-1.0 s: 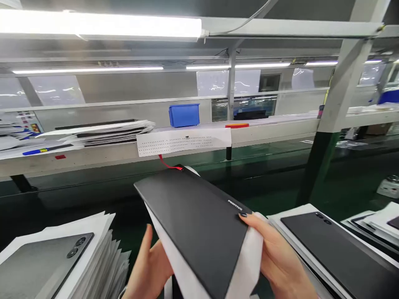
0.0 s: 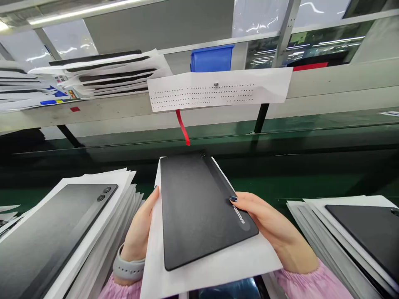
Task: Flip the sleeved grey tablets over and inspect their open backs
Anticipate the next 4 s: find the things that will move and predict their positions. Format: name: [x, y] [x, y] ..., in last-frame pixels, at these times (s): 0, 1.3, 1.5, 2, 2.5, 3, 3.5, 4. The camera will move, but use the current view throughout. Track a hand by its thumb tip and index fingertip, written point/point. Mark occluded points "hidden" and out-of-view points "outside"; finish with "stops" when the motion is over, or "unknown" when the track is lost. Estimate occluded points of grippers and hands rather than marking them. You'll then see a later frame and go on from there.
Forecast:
dark grey tablet back shell: [199, 206] [197, 206] [195, 206] [185, 207] [177, 205] [202, 219] [209, 218] [223, 240]
white foam sleeve sheet: [203, 226] [200, 221] [199, 221] [188, 221] [180, 221] [197, 228] [192, 223] [220, 216]
left hand: [162, 192]/[181, 186] [165, 197]/[182, 193] [164, 195]/[181, 194] [158, 198]/[175, 195] [154, 198]/[170, 194] [178, 202]/[183, 199] [195, 231]/[196, 195] [182, 250]/[189, 244]
right hand: [228, 202]/[228, 210] [227, 194]/[220, 191] [229, 195]/[220, 192] [234, 191]/[224, 183] [255, 176]/[261, 174] [217, 199]/[211, 195] [215, 209]/[206, 197] [239, 210]/[243, 207]

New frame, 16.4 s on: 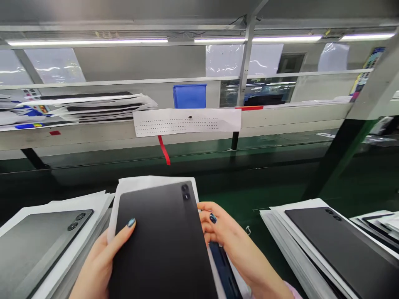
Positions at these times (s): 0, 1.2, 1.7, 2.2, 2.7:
dark grey tablet back shell: [161, 245] [170, 202] [158, 232] [166, 243] [171, 243]
white foam sleeve sheet: [163, 241] [165, 233] [147, 244] [159, 248] [166, 249]
left hand: [135, 227]/[133, 218] [131, 209]/[150, 199] [126, 224]/[132, 217] [126, 230]/[128, 219] [126, 222]/[152, 208]
right hand: [202, 211]/[191, 212] [199, 221]/[180, 214] [209, 240]/[188, 253] [196, 219]/[201, 226] [198, 222]/[196, 216]

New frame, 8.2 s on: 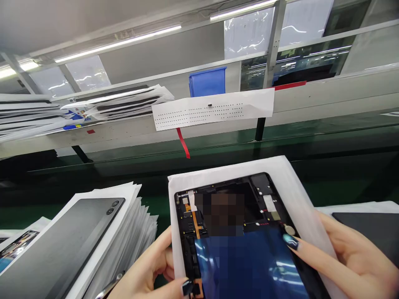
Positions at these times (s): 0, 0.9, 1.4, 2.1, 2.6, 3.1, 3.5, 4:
dark grey tablet back shell: hidden [204, 252] [190, 252] [216, 278] [225, 285] [227, 287] stops
white foam sleeve sheet: hidden [207, 247] [195, 247] [217, 274] [227, 283] [229, 286] stops

